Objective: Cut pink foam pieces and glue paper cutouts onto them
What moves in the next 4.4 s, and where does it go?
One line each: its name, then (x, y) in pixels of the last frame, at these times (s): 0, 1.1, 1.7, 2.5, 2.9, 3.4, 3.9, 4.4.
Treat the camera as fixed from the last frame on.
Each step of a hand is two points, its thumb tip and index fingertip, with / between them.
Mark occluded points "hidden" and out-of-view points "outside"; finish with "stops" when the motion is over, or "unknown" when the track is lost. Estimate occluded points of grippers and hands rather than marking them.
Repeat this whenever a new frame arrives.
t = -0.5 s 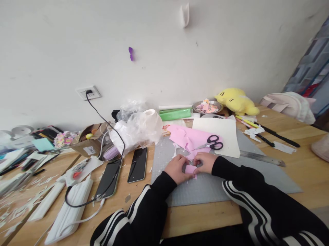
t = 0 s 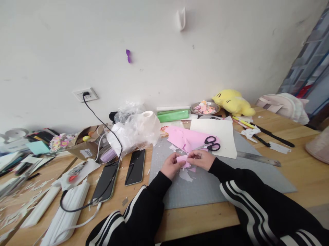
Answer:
small pink foam piece: (184, 161) (180, 158) (181, 161) (178, 157) (178, 156) (178, 157) (179, 154) (182, 143)
black-handled scissors: (207, 145) (207, 145) (207, 145) (205, 146) (205, 146) (205, 146) (205, 145) (207, 122)
left hand: (188, 162)/(182, 159) (186, 159)/(181, 159) (184, 162)/(182, 160) (180, 156)/(178, 158) (181, 155)/(178, 157) (181, 156)/(178, 158) (181, 152)/(179, 156) (184, 141)/(183, 144)
right hand: (186, 161)/(188, 161) (186, 161)/(187, 162) (184, 161)/(186, 162) (208, 145)/(205, 142) (207, 145)/(204, 142) (208, 147)/(206, 140) (212, 149)/(206, 142) (207, 124)/(199, 125)

